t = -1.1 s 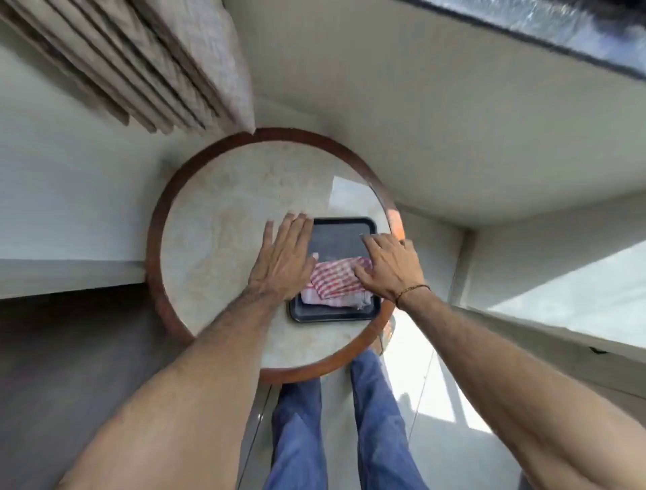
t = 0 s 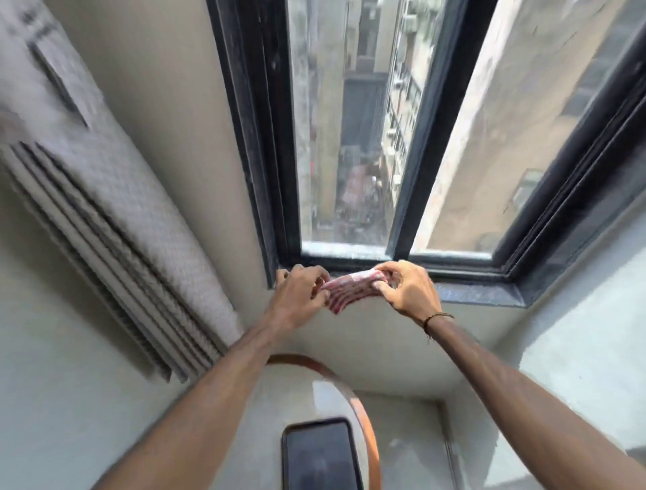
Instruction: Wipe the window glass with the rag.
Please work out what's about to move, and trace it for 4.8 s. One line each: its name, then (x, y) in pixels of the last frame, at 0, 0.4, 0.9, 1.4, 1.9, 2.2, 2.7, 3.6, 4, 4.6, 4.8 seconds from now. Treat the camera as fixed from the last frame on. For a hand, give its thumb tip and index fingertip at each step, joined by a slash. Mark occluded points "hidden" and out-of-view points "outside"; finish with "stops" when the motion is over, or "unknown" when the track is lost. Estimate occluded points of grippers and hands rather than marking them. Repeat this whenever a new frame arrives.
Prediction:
red and white checkered rag: (353, 288) (414, 109) outside outside outside outside (383, 91) (364, 12) outside outside (558, 16)
left hand: (328, 287)/(329, 279) (393, 128)/(393, 115) outside outside outside outside outside outside outside outside outside
right hand: (378, 276)/(374, 267) (443, 85)/(445, 53) outside outside outside outside (367, 109)/(364, 72) (352, 20)/outside outside outside (522, 39)/outside

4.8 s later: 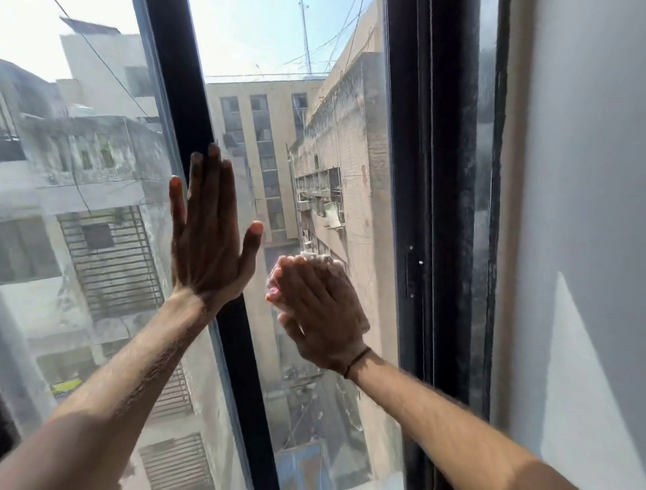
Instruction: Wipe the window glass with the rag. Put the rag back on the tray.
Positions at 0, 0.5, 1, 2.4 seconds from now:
red and white checkered rag: (315, 287) (320, 300) (315, 283) outside
left hand: (254, 218)/(218, 159) (258, 217)/(219, 161) (260, 216)/(227, 163) outside
right hand: (296, 305)/(294, 265) (298, 320)/(285, 284) (305, 296)/(297, 260) outside

